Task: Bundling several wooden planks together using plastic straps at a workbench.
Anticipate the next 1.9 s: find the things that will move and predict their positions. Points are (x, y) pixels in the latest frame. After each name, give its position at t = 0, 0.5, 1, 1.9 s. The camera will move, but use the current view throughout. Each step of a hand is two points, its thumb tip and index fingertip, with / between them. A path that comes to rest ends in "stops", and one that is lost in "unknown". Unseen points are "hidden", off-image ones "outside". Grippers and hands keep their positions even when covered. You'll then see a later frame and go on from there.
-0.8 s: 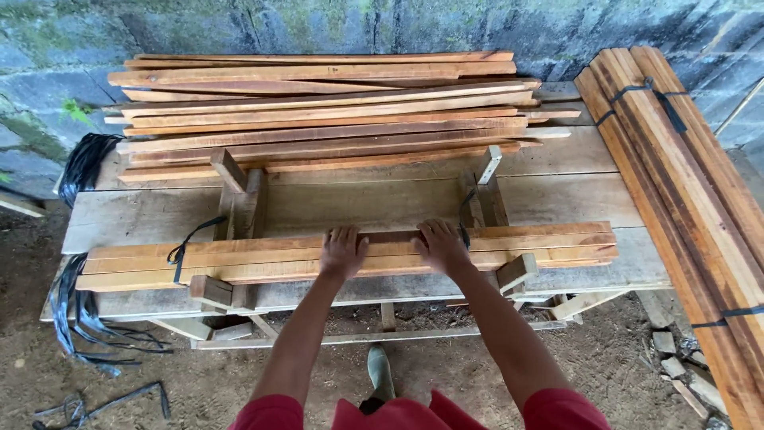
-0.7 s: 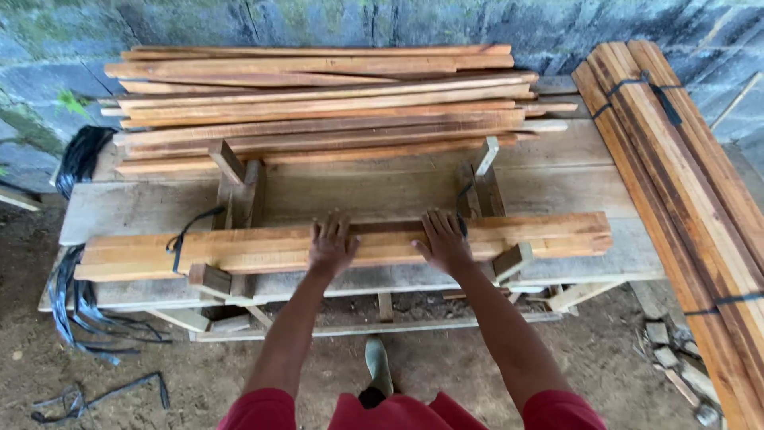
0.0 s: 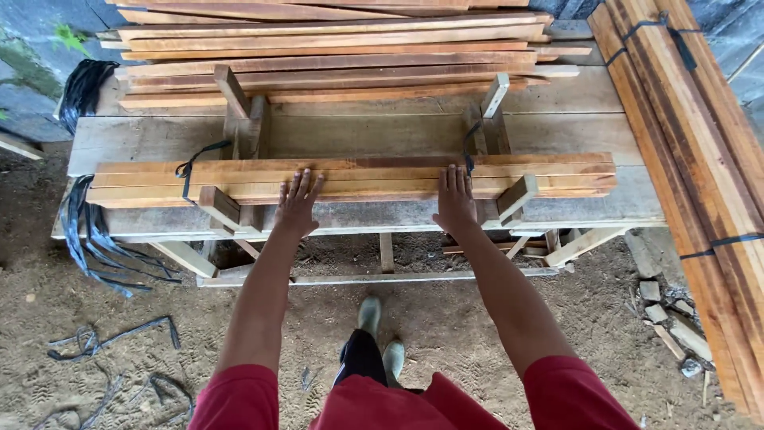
strapped bundle of wooden planks: (355, 180) (360, 183) (359, 185) (359, 154)
left hand: (317, 221)/(321, 172) (313, 214)/(325, 170) (315, 182)/(326, 166) (316, 169)/(323, 140)
right hand: (437, 214)/(445, 167) (435, 206)/(431, 162) (431, 203)/(435, 166) (415, 166)/(423, 143)

